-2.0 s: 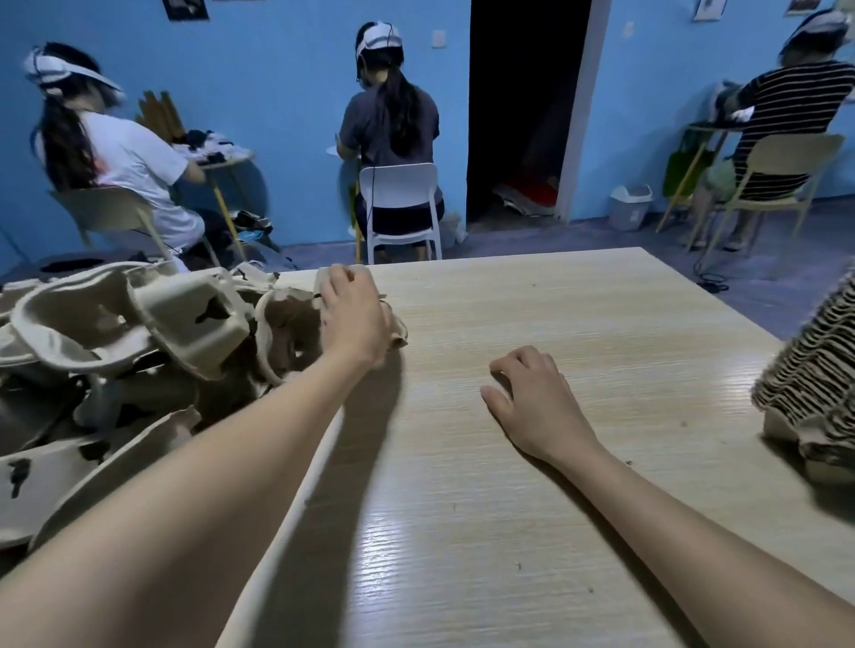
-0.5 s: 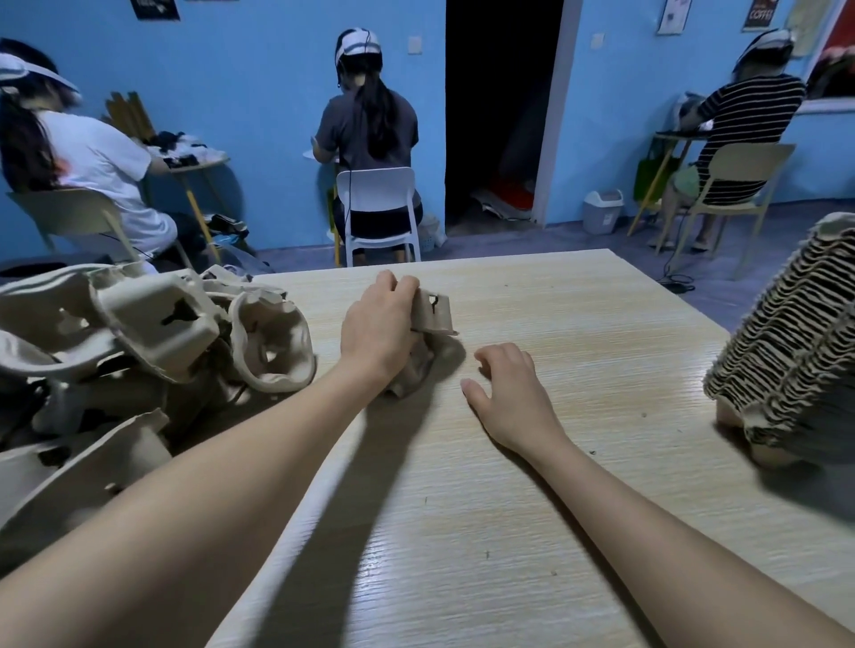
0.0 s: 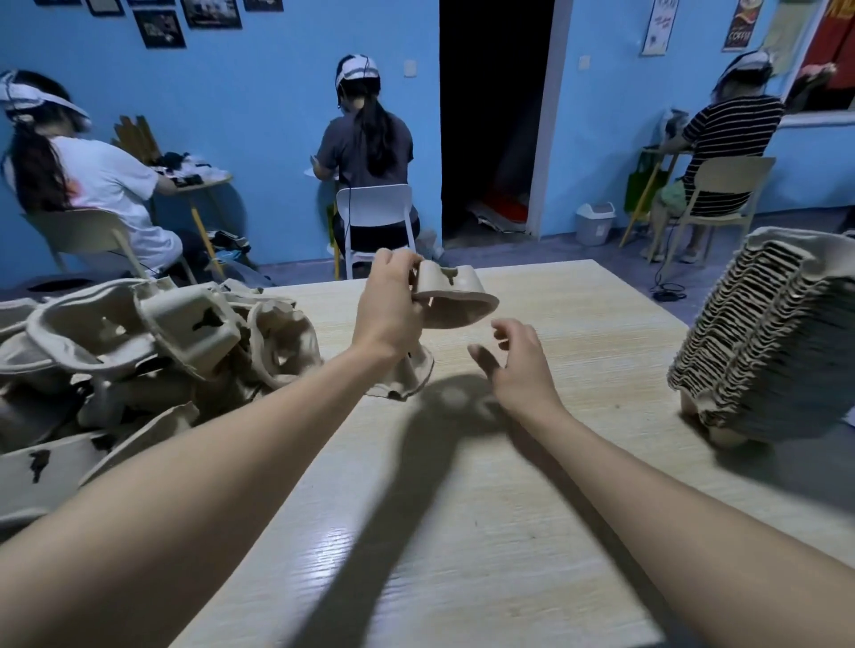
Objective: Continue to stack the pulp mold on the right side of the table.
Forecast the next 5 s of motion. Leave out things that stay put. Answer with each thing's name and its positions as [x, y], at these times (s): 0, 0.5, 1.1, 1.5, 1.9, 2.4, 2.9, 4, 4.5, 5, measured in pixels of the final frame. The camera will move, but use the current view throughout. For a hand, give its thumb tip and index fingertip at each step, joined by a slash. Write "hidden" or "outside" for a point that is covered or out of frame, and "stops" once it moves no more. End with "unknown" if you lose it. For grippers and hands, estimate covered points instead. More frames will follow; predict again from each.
gray pulp cup holder: [452, 294] [506, 374] [493, 417] [483, 425] [483, 425] [483, 425] [483, 425] hidden hidden hidden
gray pulp cup holder: [405, 374] [405, 374] [405, 374] [405, 374] [373, 358] [364, 345] [413, 334] [496, 418] [503, 419] [505, 429]
left hand: [410, 290]/[422, 262] [469, 364]/[458, 334] [455, 395]/[435, 383] [383, 360]/[369, 335] [361, 390]/[353, 368] [357, 381]/[348, 348] [390, 322]/[385, 321] [445, 395]/[433, 390] [475, 421]/[455, 389] [359, 485]/[350, 446]
right hand: [469, 343]/[488, 327] [548, 356]/[550, 348] [538, 400]/[540, 398] [470, 337]/[479, 319] [377, 365]/[403, 327] [372, 351]/[392, 330] [437, 272]/[445, 313] [549, 392]/[545, 409] [554, 394]/[545, 399] [420, 461]/[423, 432]

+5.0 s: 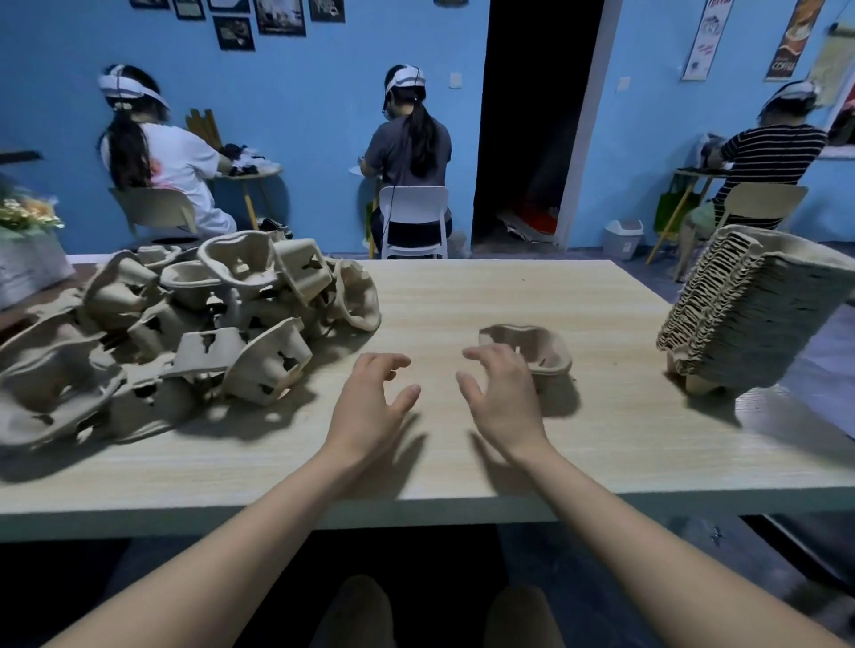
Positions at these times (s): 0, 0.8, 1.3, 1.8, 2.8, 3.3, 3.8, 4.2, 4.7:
gray pulp cup holder: [270, 362] [272, 356] [341, 369] [374, 375] [469, 309] [526, 319] [526, 349] [513, 362] [513, 362]
gray pulp cup holder: [204, 353] [204, 353] [274, 360] [300, 375] stops
left hand: [417, 382]/[411, 357] [277, 381]/[233, 338] [333, 379]/[332, 366] [387, 396]/[372, 384] [443, 281]/[433, 287] [490, 297]/[489, 305] [490, 329]/[486, 337] [460, 336]/[452, 324] [317, 391]/[317, 372]
right hand: [461, 371]/[463, 354] [401, 408]/[415, 382] [400, 401]/[411, 386] [382, 368]/[384, 393] [501, 290]/[505, 292] [564, 313]/[565, 315] [572, 339]/[582, 350] [537, 332]/[536, 315] [379, 379]/[386, 365]

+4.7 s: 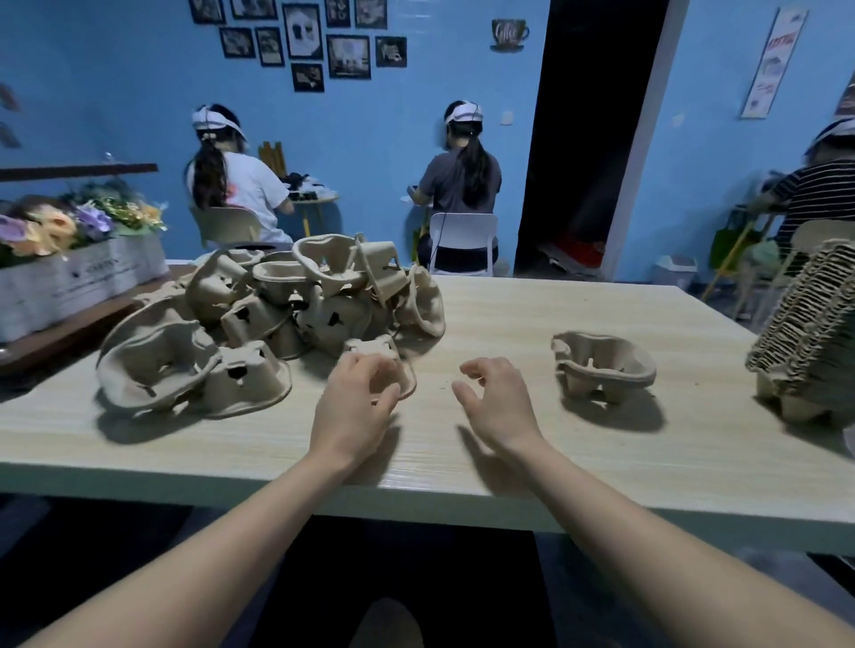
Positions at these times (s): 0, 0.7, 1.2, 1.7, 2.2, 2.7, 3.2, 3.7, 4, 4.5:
gray pulp cup holder: [379, 361] [376, 369] [383, 364] [386, 352] [514, 311] [606, 323] [605, 352] [601, 361] stops
left hand: [396, 383]/[396, 365] [359, 378]/[361, 357] [348, 378]/[360, 365] [345, 354]/[355, 357] [466, 317]/[471, 316] [563, 312]/[562, 317] [565, 332]/[555, 335] [561, 334]/[546, 332] [491, 352]/[482, 333] [400, 370]/[393, 354]
right hand: [455, 377]/[460, 365] [391, 366]/[400, 354] [411, 346]/[410, 364] [438, 371]/[424, 363] [545, 314]/[541, 319] [647, 318]/[635, 322] [654, 348]/[656, 365] [642, 348]/[632, 352] [569, 329]/[566, 317] [444, 341]/[446, 330]

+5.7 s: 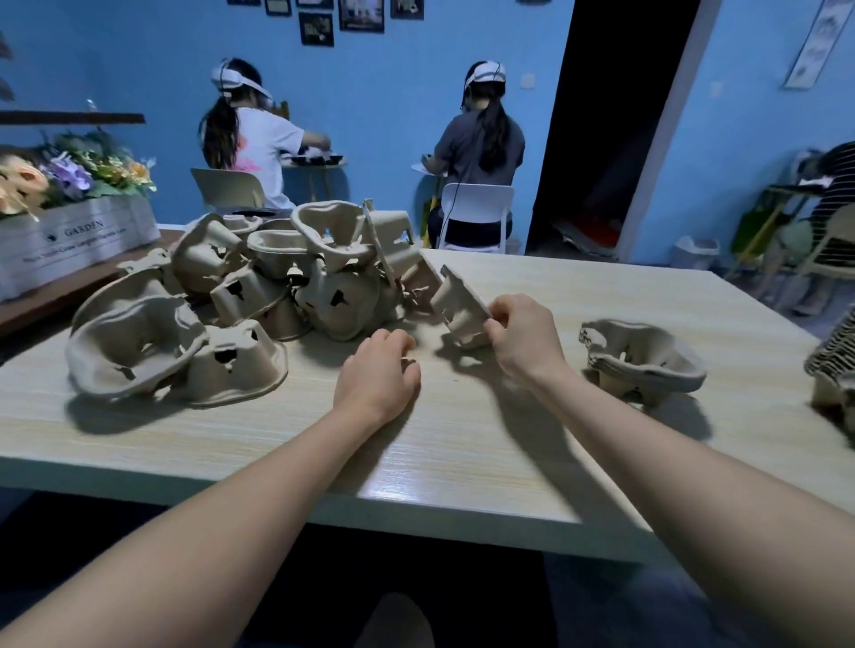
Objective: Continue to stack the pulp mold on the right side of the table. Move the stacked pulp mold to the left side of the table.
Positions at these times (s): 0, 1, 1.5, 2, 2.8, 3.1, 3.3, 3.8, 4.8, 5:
gray pulp cup holder: [462, 309] [580, 278] [677, 309] [663, 341] [657, 357] stops
gray pulp cup holder: [391, 243] [391, 243] [391, 243] [391, 243] [391, 243] [391, 243] [391, 243] [390, 232] [532, 307] [540, 300]
gray pulp cup holder: [334, 233] [334, 233] [334, 233] [334, 233] [334, 233] [334, 233] [334, 233] [333, 225] [448, 353] [456, 350]
left hand: [415, 356]/[411, 342] [526, 264]/[530, 271] [619, 297]/[620, 305] [617, 318]/[604, 318] [552, 338]/[536, 311] [424, 303]/[417, 276] [357, 272]/[348, 236] [340, 254]/[342, 251] [456, 379]/[449, 357] [487, 321]/[468, 301]
right hand: [492, 314]/[486, 324] [647, 288]/[628, 282] [717, 319]/[727, 322] [705, 332]/[698, 356] [616, 317]/[623, 299] [493, 291]/[503, 275] [426, 274]/[438, 258] [381, 253]/[389, 249] [570, 297]/[570, 302] [589, 288]/[583, 293]

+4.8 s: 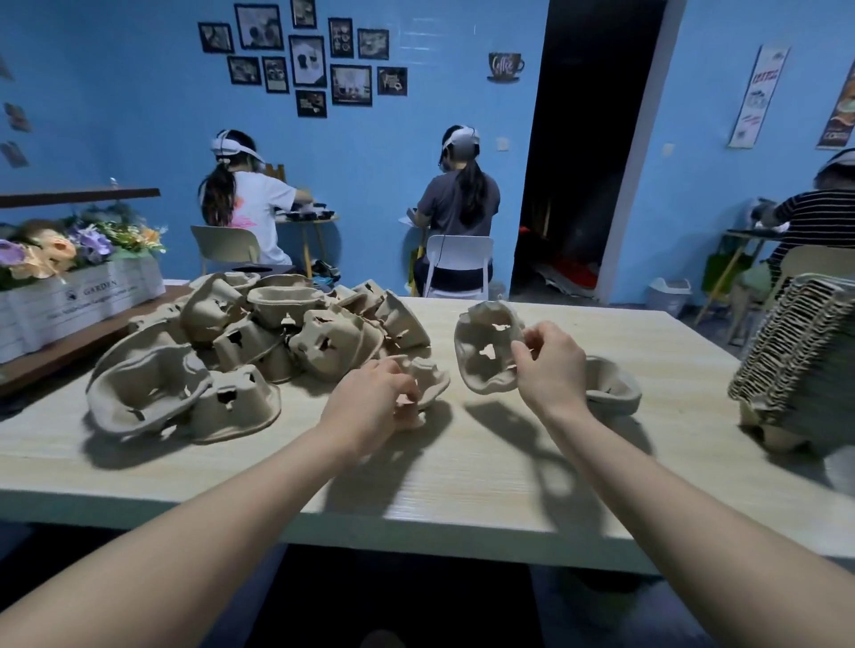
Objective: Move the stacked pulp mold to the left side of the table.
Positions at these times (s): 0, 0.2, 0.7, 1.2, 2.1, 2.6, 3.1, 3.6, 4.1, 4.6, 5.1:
gray pulp cup holder: [489, 347] [495, 341] [558, 333] [602, 326] [591, 372] [593, 378] [594, 387] stops
gray pulp cup holder: [417, 387] [422, 384] [422, 384] [422, 384] [422, 384] [422, 384] [422, 384] [422, 384] [400, 384] [417, 376] [405, 383]
left hand: [427, 411]/[421, 392] [449, 360]/[435, 344] [531, 300]/[520, 303] [562, 309]/[563, 324] [554, 352]/[542, 354] [554, 358]/[541, 353] [537, 361]/[527, 351] [430, 375]/[430, 362] [368, 380]/[361, 370] [378, 389]/[360, 369] [372, 383]/[367, 382]
right hand: [519, 338]/[519, 343] [533, 330]/[529, 335] [600, 310]/[594, 310] [632, 336]/[638, 335] [637, 360]/[623, 377] [649, 378]/[659, 390] [628, 367]/[627, 359] [507, 369]/[509, 357] [430, 379]/[438, 396] [453, 367]/[445, 356] [426, 349]/[420, 324]

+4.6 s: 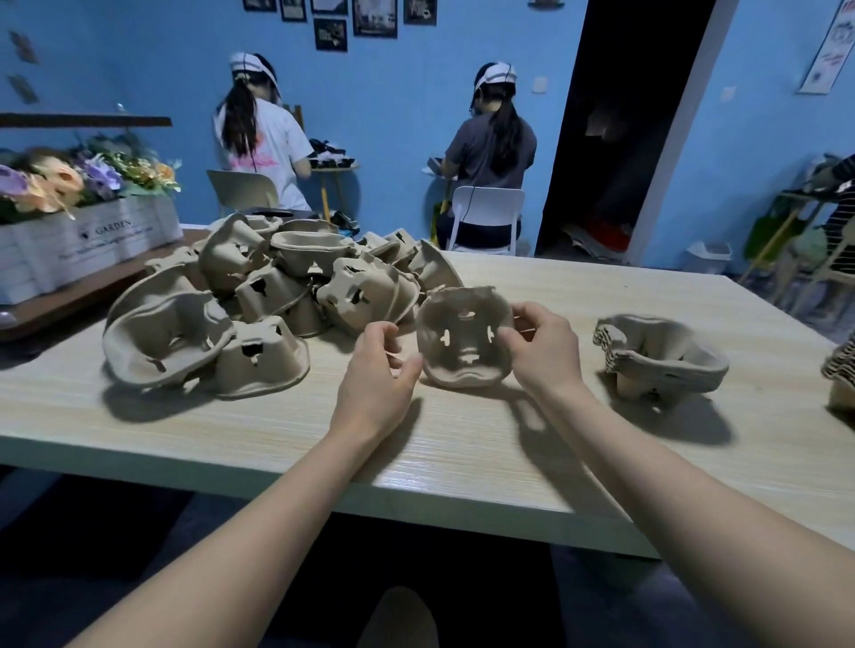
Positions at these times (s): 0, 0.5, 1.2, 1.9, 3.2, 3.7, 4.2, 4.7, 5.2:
gray pulp cup holder: [465, 337] [453, 344] [561, 283] [656, 316] [665, 351] stops
gray pulp cup holder: [434, 270] [434, 270] [434, 270] [434, 270] [434, 270] [434, 270] [435, 270] [467, 302] [494, 302]
left hand: [417, 348]/[397, 325] [412, 342]/[407, 340] [516, 285]/[512, 294] [632, 306]/[623, 323] [484, 334]/[473, 313] [434, 349]/[428, 335] [435, 348]/[430, 339] [435, 346]/[430, 340] [444, 252]/[458, 285]
right hand: [502, 328]/[494, 315] [476, 306]/[469, 276] [601, 299]/[605, 288] [736, 311]/[722, 307] [567, 305]/[566, 281] [468, 305]/[479, 287] [448, 284]/[446, 278] [496, 296]/[489, 294] [547, 305]/[538, 297]

